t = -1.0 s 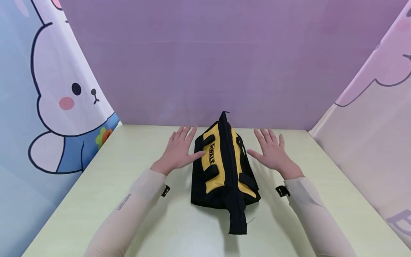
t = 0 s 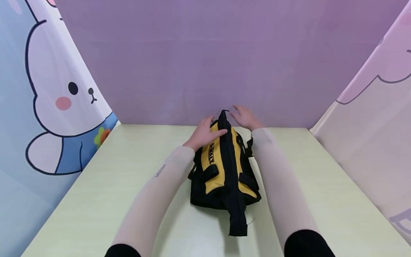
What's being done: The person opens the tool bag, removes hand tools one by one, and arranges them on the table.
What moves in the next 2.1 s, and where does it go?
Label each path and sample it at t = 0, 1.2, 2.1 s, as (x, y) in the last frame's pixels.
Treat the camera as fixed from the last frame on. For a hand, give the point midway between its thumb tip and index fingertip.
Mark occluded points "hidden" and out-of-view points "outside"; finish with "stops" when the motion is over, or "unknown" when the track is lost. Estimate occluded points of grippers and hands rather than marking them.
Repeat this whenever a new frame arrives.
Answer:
left hand: (219, 122) (222, 130) (224, 133)

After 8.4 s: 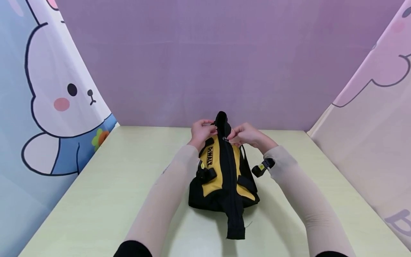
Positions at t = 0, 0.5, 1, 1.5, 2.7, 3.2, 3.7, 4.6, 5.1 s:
left hand: (214, 124) (213, 124) (212, 123) (211, 123) (205, 124) (204, 125) (203, 125) (201, 125) (208, 123)
right hand: (228, 141) (229, 145) (232, 154) (234, 161) (237, 179) (238, 191) (240, 203) (241, 223) (242, 211)

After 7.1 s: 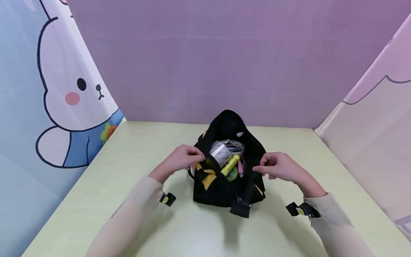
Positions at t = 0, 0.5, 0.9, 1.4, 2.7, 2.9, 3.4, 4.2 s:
left hand: (203, 160) (199, 163) (196, 166) (193, 171) (194, 168) stops
right hand: (258, 170) (262, 173) (261, 175) (258, 183) (260, 168) (262, 161) (246, 139) (224, 130)

